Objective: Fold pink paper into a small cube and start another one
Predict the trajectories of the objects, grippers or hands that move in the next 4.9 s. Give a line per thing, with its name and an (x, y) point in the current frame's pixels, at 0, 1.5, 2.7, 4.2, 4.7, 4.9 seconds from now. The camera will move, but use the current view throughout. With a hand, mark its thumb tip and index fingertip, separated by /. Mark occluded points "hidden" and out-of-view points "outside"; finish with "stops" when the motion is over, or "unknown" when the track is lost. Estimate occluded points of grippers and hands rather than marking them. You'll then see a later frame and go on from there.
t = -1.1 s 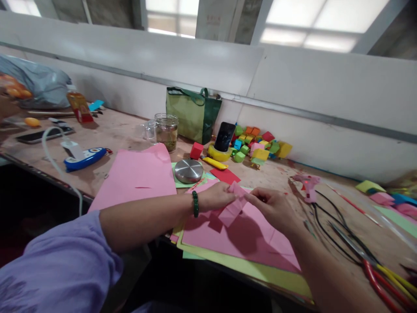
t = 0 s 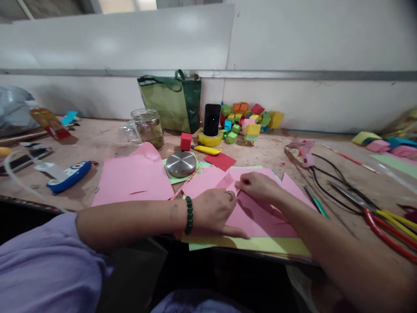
small folded pink paper: (228, 184) (228, 188) (229, 187) (232, 181) (234, 178) (236, 182)
left hand: (248, 244)/(232, 207) (246, 263)/(235, 209) (241, 267)/(231, 213) (225, 171)/(236, 183) (240, 174)/(242, 186) (243, 181)/(244, 190)
right hand: (237, 184)/(245, 191) (240, 185)/(242, 185) (242, 184)/(246, 184) (243, 178)/(239, 178) (244, 175)/(244, 173) (246, 172)/(245, 176)

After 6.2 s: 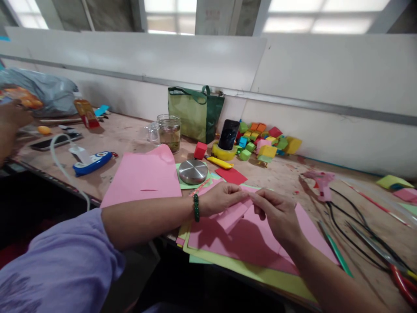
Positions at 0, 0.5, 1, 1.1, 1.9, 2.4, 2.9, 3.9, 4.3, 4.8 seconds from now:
small folded pink paper: (235, 213) (233, 210) (238, 204) (244, 199) (247, 195) (241, 207) (236, 191) (240, 200) (237, 204) (237, 207)
left hand: (252, 194)/(238, 203) (251, 195)/(242, 205) (249, 199)/(237, 206) (249, 195)/(238, 202) (242, 187)/(235, 195) (234, 202)/(237, 192) (234, 166)/(242, 173) (238, 204)/(233, 210) (228, 204)/(240, 188) (230, 210)/(224, 212)
right hand: (250, 193)/(255, 209) (244, 191)/(251, 207) (246, 190)/(251, 200) (252, 186)/(257, 196) (255, 184)/(261, 196) (245, 207)/(258, 217) (241, 196)/(242, 204) (245, 201)/(246, 195) (247, 205)/(246, 199) (241, 209)/(244, 215)

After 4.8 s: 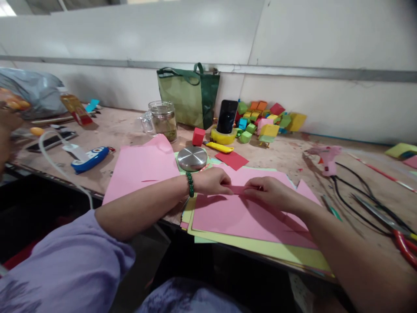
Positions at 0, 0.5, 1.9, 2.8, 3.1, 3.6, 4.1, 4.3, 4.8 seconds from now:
small folded pink paper: (238, 190) (239, 192) (243, 184) (239, 180) (239, 182) (236, 180) (236, 181) (236, 179) (240, 168)
left hand: (232, 193)/(227, 195) (228, 205)/(226, 204) (230, 185)/(229, 189) (227, 192)/(226, 194) (219, 192)/(218, 195) (217, 193)/(216, 198) (230, 175)/(229, 174) (231, 164)/(230, 166) (241, 158)/(232, 163)
right hand: (243, 191)/(246, 196) (243, 191)/(241, 185) (252, 171)/(256, 173) (245, 195)/(241, 199) (261, 201)/(257, 204) (246, 197)/(242, 202) (240, 187)/(240, 180) (246, 185)/(244, 186) (242, 185)/(245, 184)

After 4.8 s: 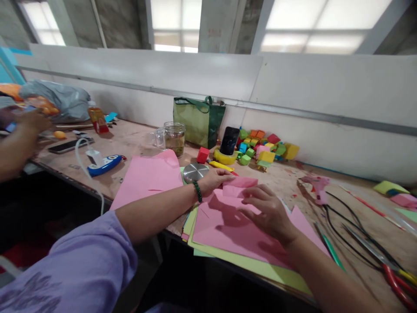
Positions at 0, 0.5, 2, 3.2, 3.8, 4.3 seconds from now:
small folded pink paper: (239, 187) (241, 189) (242, 186) (244, 190) (245, 198) (247, 203)
right hand: (241, 203)/(243, 202) (250, 192)/(255, 184) (251, 190)/(264, 175) (256, 194)/(257, 185) (259, 204)/(254, 183) (253, 199)/(247, 190)

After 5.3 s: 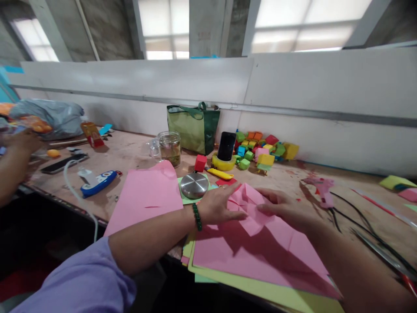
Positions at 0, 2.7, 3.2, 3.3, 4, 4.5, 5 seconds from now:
small folded pink paper: (250, 208) (247, 208) (246, 216) (246, 218) (249, 226) (245, 232) (244, 224)
right hand: (256, 208)/(243, 195) (252, 202)/(253, 191) (259, 211)/(261, 211) (257, 212)/(261, 215) (255, 211)/(253, 219) (249, 215)/(248, 220) (255, 209)/(256, 212)

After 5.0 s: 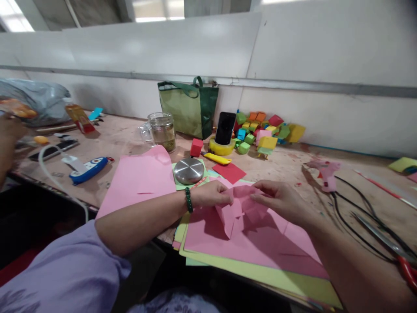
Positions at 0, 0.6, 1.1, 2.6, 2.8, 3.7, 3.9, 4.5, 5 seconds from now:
small folded pink paper: (239, 209) (238, 214) (239, 215) (241, 207) (242, 206) (247, 206) (247, 201) (245, 206) (243, 206)
left hand: (235, 202)/(228, 205) (234, 202)/(225, 204) (233, 203)/(241, 202) (232, 201)/(239, 196) (233, 199)/(238, 194) (241, 199)/(246, 188) (236, 200)/(238, 202) (236, 201)/(248, 191) (223, 205)/(240, 204)
right hand: (252, 194)/(252, 197) (251, 201)/(244, 201) (251, 199)/(243, 200) (259, 197)/(252, 197) (259, 193)/(259, 196) (259, 187)/(257, 186) (259, 187)/(261, 185) (254, 195)/(252, 197) (252, 194)/(255, 200)

